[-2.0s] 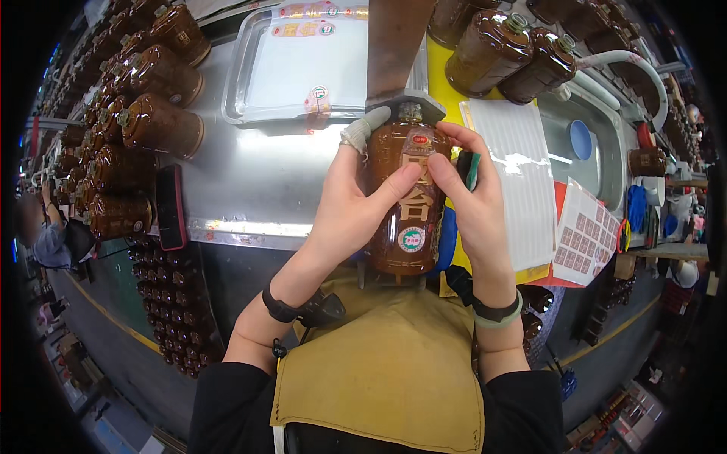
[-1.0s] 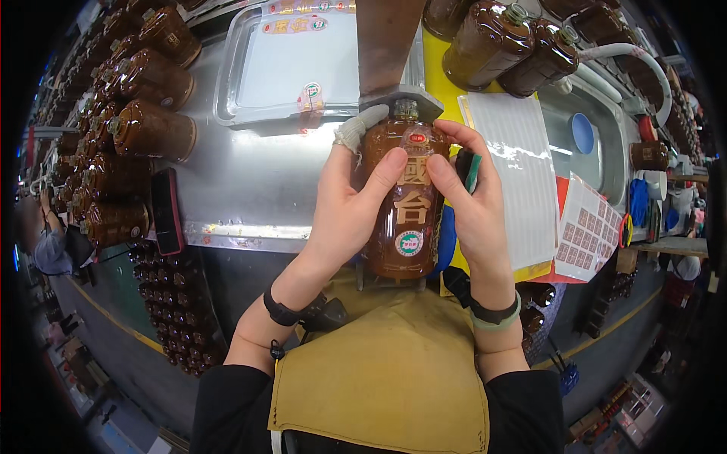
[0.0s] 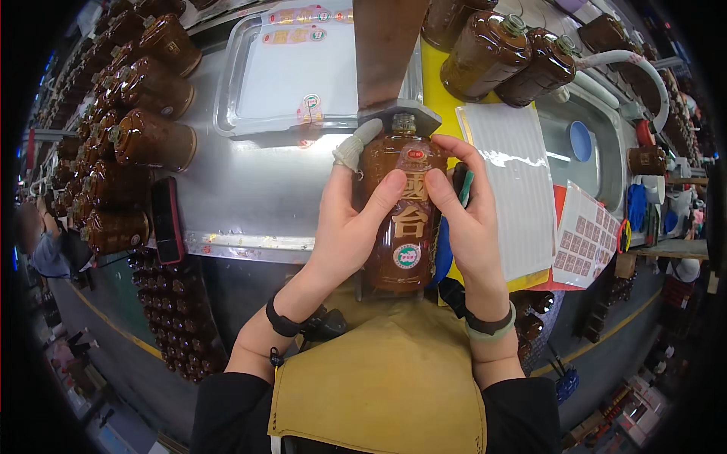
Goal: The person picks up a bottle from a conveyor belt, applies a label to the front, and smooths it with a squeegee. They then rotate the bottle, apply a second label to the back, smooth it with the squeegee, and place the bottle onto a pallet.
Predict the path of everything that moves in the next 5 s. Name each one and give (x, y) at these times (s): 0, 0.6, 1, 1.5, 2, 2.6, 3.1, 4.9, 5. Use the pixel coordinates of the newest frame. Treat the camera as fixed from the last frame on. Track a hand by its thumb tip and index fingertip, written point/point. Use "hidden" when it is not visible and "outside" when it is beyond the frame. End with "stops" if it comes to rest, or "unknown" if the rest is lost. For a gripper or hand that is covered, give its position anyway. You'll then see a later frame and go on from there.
black and green squeegee: (462, 182) (462, 187) (463, 176) (484, 178) (488, 167) (497, 175) (458, 151) (460, 161) (461, 161)
left hand: (399, 175)/(379, 126) (403, 175)/(382, 129) (392, 168)/(379, 129) (391, 164)/(386, 125) (410, 273)/(408, 200) (409, 203)/(397, 136) (401, 141)/(402, 130) unknown
right hand: (424, 177)/(434, 143) (422, 181)/(436, 145) (432, 180)/(444, 141) (489, 168)/(499, 142) (482, 170)/(495, 154) (503, 164)/(507, 142) (421, 137)/(441, 133) (423, 143)/(431, 143) (422, 144)/(431, 143)

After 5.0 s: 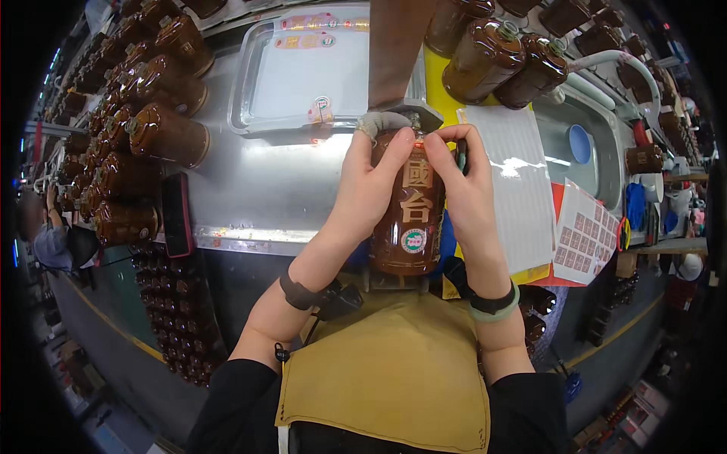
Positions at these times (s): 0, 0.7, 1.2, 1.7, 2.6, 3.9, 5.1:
black and green squeegee: (462, 155) (458, 180) (457, 181) (458, 182) (474, 131) (415, 146) (518, 161)
left hand: (407, 136)/(405, 126) (410, 200)/(415, 135) (406, 208)/(411, 149) (406, 199)/(405, 135) (409, 191)/(410, 129) (336, 172)/(360, 127) (424, 241)/(423, 161)
right hand: (427, 139)/(434, 140) (431, 168)/(440, 137) (429, 169)/(439, 138) (432, 169)/(439, 139) (478, 127)/(483, 98) (421, 176)/(404, 164) (530, 164)/(549, 137)

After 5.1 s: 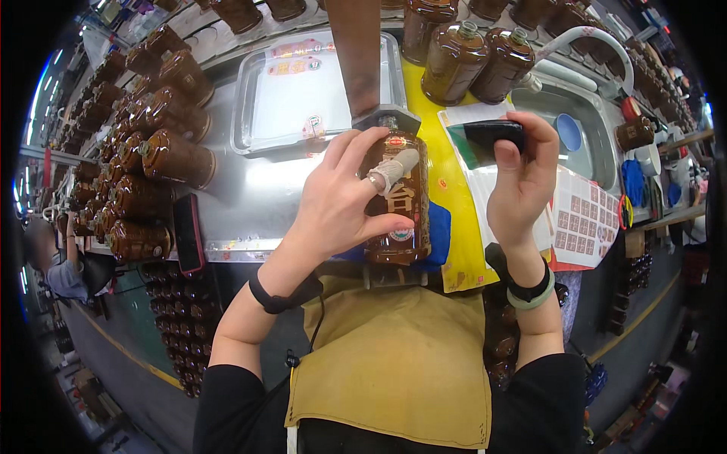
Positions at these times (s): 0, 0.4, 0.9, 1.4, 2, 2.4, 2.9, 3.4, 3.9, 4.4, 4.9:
black and green squeegee: (484, 141) (407, 178) (388, 239) (524, 186) (497, 173) (461, 184) (487, 198) (482, 186) (446, 155) (375, 125) (377, 118)
left hand: (413, 231)/(404, 159) (284, 206)/(348, 174) (281, 203)/(336, 157) (390, 242)/(385, 188) (401, 272)/(415, 226) (414, 266)/(399, 202) (412, 269)/(403, 199) (411, 255)/(401, 186) (394, 262)/(377, 219) (276, 234)/(310, 187) (276, 215)/(316, 173)
right hand: (495, 141)/(509, 114) (416, 214)/(401, 203) (400, 266)/(385, 264) (548, 193)/(553, 157) (511, 166)/(527, 144) (463, 171)/(465, 160) (495, 185)/(497, 172) (489, 181)/(497, 153) (457, 162)/(457, 138) (400, 132)/(383, 123) (412, 120)/(400, 112)

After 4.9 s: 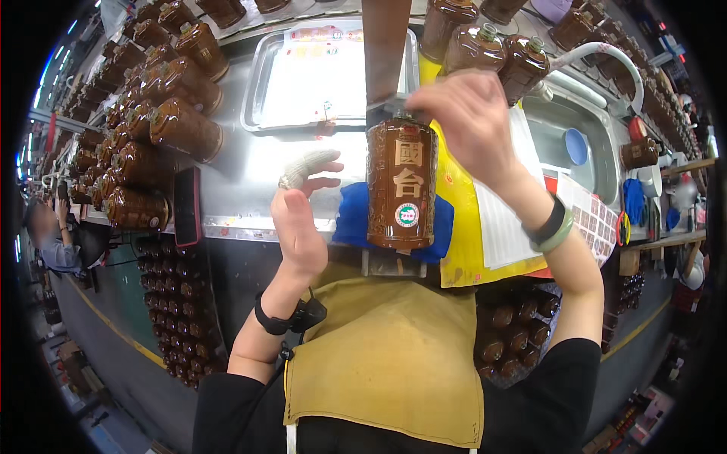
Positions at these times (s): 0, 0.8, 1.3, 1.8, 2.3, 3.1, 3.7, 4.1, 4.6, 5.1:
black and green squeegee: (393, 104) (553, 214) (556, 184) (490, 258) (489, 267) hidden hidden hidden (598, 224) hidden
translucent white cover sheet: (503, 199) (503, 199) (503, 199) (514, 190) (514, 190) (543, 139) (625, 178) (578, 307) hidden hidden
left hand: (284, 189)/(327, 153) (348, 156)/(348, 124) (324, 178)/(338, 141) (311, 185)/(328, 143) (317, 186)/(332, 143) unknown
right hand: (428, 111)/(417, 101) (539, 203)/(549, 204) (541, 183)/(548, 180) (483, 261)/(491, 249) (483, 273)/(492, 259) (579, 132)/(593, 121) (636, 204)/(644, 200) (565, 320)/(567, 322) (594, 205)/(596, 196) (497, 67)/(521, 50)

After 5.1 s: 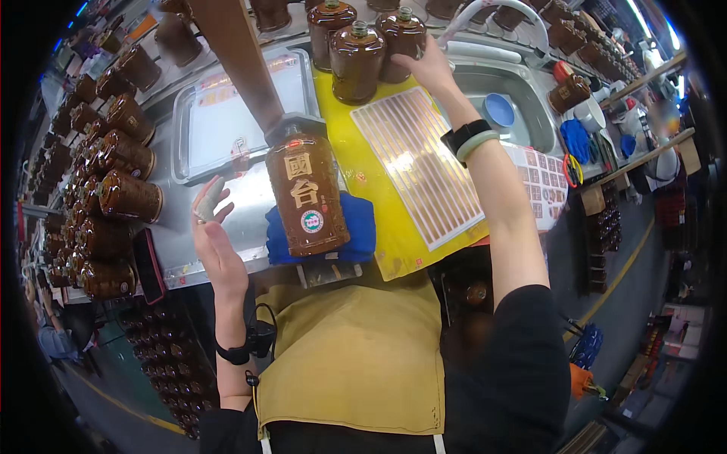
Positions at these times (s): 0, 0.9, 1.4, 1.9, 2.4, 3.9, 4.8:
black and green squeegee: hidden hidden (455, 145) (383, 237) (390, 232) stops
thin gold label strip: hidden hidden (424, 151) (332, 252) stops
plain brown bottle: (401, 44) (387, 54) stops
left hand: (204, 226)/(218, 181) (215, 235)/(231, 193) (260, 196)/(277, 158) (317, 250)/(321, 216) (299, 250)/(287, 227) (301, 255)/(286, 231) (300, 256)/(286, 231)
right hand: (391, 58)/(414, 35) (454, 113)/(463, 114) (427, 152)/(424, 152) (344, 249)/(342, 244) (355, 239)/(367, 237) stops

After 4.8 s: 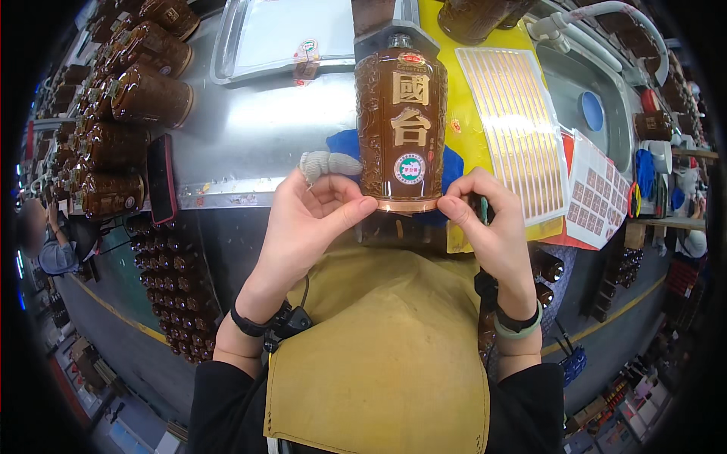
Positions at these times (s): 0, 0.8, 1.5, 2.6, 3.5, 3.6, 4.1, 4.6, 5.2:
black and green squeegee: (482, 208) (482, 208) (424, 237) (462, 198) (424, 235) (407, 232) (474, 231) (429, 234) (455, 227)
thin gold label strip: (407, 205) (407, 206) (389, 205) (405, 203) (397, 200) (392, 199) (430, 201) (401, 200) (396, 201)
left hand: (369, 203)/(355, 166) (370, 203)/(354, 166) (373, 202)/(358, 165) (365, 192)/(358, 166) (383, 193)/(354, 126) (384, 195)/(360, 130) (388, 209)/(400, 192) (380, 200)/(378, 186) (413, 196)/(367, 121)
right hand: (440, 203)/(450, 203) (438, 204)/(451, 204) (430, 218)/(429, 194) (433, 201)/(457, 191) (425, 213)/(427, 197) (408, 209)/(409, 195) (492, 200)/(494, 186) (434, 209)/(434, 195) (465, 201)/(469, 191)

